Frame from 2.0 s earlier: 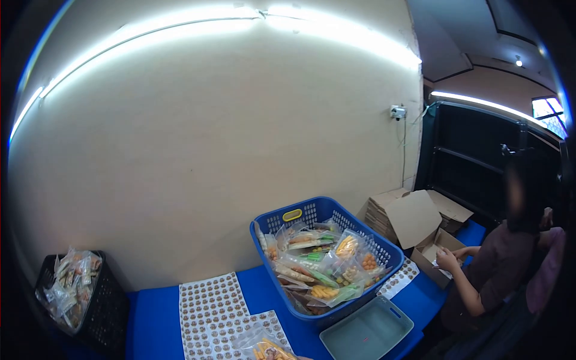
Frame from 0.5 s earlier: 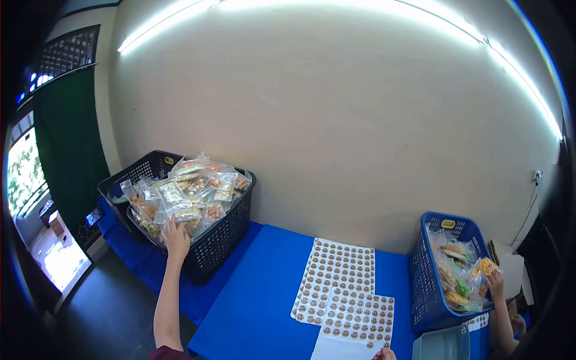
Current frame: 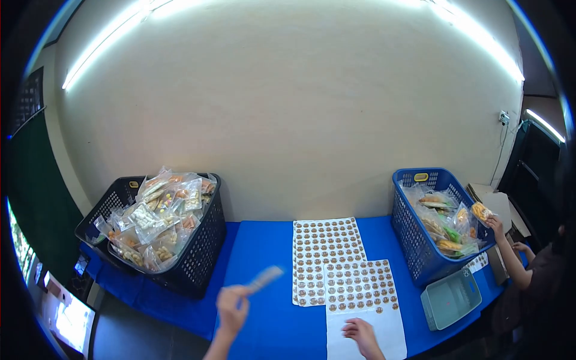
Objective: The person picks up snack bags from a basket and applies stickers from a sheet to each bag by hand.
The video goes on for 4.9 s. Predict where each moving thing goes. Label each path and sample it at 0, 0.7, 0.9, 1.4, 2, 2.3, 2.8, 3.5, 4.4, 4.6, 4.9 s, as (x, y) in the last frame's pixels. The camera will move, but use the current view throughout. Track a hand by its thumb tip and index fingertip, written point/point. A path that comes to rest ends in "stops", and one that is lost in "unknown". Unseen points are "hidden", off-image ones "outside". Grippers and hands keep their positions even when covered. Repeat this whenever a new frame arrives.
clear bag of curved beige snacks: (264, 280) (326, 328) (333, 317) (352, 314) (368, 317) (367, 315) (394, 289) (410, 286) (412, 289) stops
round brown sticker: (395, 306) (395, 306) (395, 306) (395, 306) (398, 306) (395, 307) (420, 290) (413, 290) (412, 294) hidden hidden
left hand: (244, 298)/(247, 294) (327, 336)/(328, 331) (334, 324)/(332, 319) (356, 317)/(352, 314) (372, 321)/(366, 317) (372, 319)/(366, 314) (398, 295)/(392, 291) (409, 293)/(404, 290) (413, 298)/(409, 291) (415, 299)/(411, 291) (418, 300)/(410, 292)
right hand: (357, 320)/(345, 324) (338, 335)/(332, 331) (378, 311)/(377, 309) (400, 306)/(401, 303) (400, 307)/(401, 305) (398, 307)/(399, 306) (426, 288)/(424, 286) (420, 288)/(421, 280) (418, 291)/(416, 286) stops

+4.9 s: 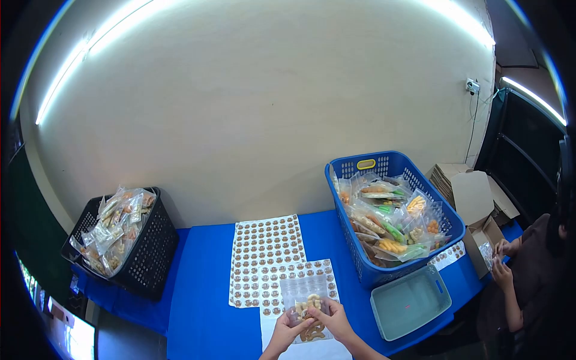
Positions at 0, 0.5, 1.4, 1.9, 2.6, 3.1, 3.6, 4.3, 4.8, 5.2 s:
clear bag of curved beige snacks: (307, 309) (303, 312) (253, 335) (225, 329) (205, 333) (191, 326) (193, 322) (200, 324) (224, 325) (246, 317)
round brown sticker: hidden hidden hidden hidden (205, 339) (200, 332) (196, 326) hidden hidden hidden
left hand: (310, 321)/(306, 309) (303, 319)/(301, 311) (253, 340)/(254, 336) (218, 338)/(222, 331) (195, 339)/(200, 333) (186, 330)/(191, 329) (188, 330)/(195, 324) (194, 331)/(201, 325) (215, 335)/(222, 330) (240, 327)/(245, 325)
right hand: (311, 310)/(311, 306) (309, 316)/(309, 311) (258, 347)/(257, 340) (227, 334)/(227, 333) (206, 335)/(206, 334) (192, 331)/(193, 328) (190, 331)/(192, 326) (199, 331)/(202, 328) (222, 336)/(223, 333) (246, 330)/(246, 326)

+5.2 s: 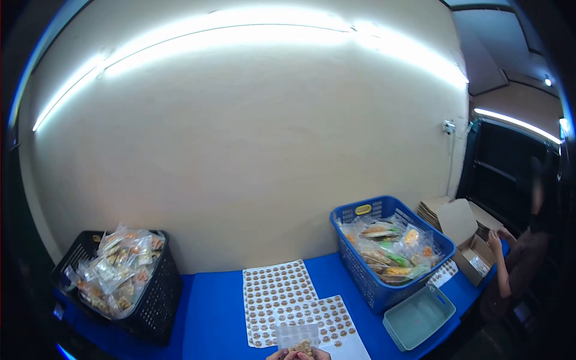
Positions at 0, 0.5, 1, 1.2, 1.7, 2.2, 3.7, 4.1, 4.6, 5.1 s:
clear bag of curved beige snacks: (298, 343) (332, 342) outside outside outside outside outside outside (325, 354) (339, 359)
round brown sticker: hidden (335, 348) hidden hidden hidden hidden hidden hidden (331, 357) outside
left hand: (293, 353)/(295, 351) (317, 333)/(323, 334) (330, 359)/(325, 356) outside (228, 347)/(228, 348) (200, 338)/(206, 347) outside outside outside/(325, 353) outside/(339, 359)
right hand: (302, 354)/(299, 351) (354, 341)/(344, 340) (335, 351)/(338, 350) (304, 359)/(305, 359) outside/(265, 359) outside/(224, 354) outside outside (367, 350)/(368, 335) outside

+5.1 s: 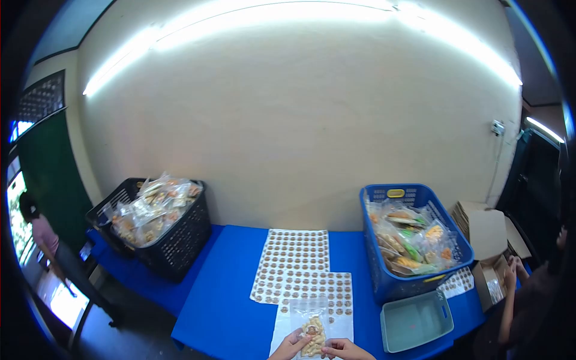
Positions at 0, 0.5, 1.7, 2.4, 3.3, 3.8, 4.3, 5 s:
clear bag of curved beige snacks: (310, 328) (407, 249) hidden hidden hidden hidden hidden hidden
clear bag of white oblong snacks: hidden hidden hidden (199, 277) (244, 298) (222, 322) (232, 321) (233, 317)
left hand: (310, 337)/(310, 328) (244, 329)/(247, 324) unknown
right hand: (325, 348)/(324, 354) (394, 269)/(388, 268) unknown

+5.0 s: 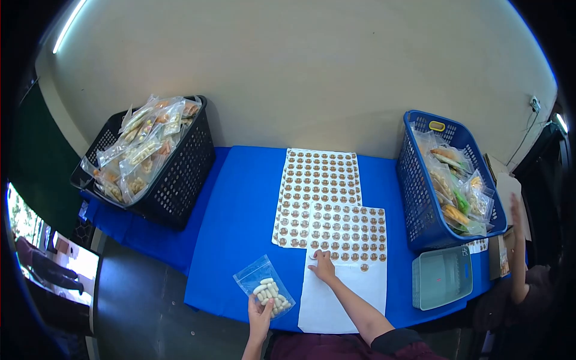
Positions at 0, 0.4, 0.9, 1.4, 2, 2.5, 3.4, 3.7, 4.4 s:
clear bag of white oblong snacks: (265, 289) (250, 269) (267, 262) (267, 268) (309, 273) (399, 286) (429, 292) (431, 300) (397, 289)
round brown sticker: (313, 255) (310, 261) (264, 276) (264, 278) (308, 282) (396, 294) hidden hidden (397, 297)
left hand: (271, 300)/(263, 290) (254, 281)/(247, 269) (254, 266)/(262, 261) (259, 273)/(267, 265) (305, 289)/(304, 271) (391, 303)/(387, 287) (421, 303)/(419, 290) (427, 312)/(426, 299) (394, 303)/(390, 295)
right hand: (310, 266)/(317, 256) (315, 259)/(316, 260) (271, 277)/(272, 269) (268, 278)/(280, 267) (321, 289)/(336, 271) (406, 299)/(404, 297) (435, 298)/(431, 291) (434, 303)/(430, 296) (403, 304)/(399, 296)

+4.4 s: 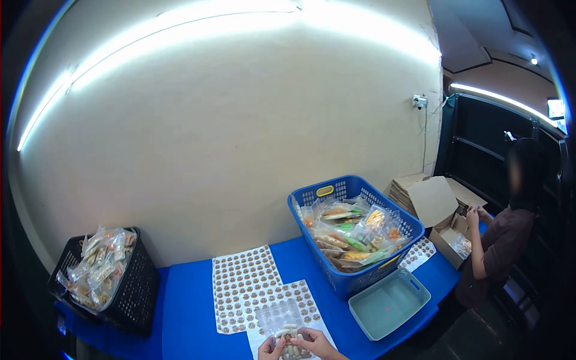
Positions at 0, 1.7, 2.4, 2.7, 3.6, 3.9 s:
clear bag of white oblong snacks: (284, 332) (264, 323) (270, 319) (272, 318) (265, 351) (247, 346)
round brown sticker: (288, 337) (265, 333) hidden hidden hidden hidden
left hand: (284, 342)/(285, 338) (261, 340)/(258, 333) unknown
right hand: (294, 341)/(292, 337) (272, 335)/(270, 329) unknown

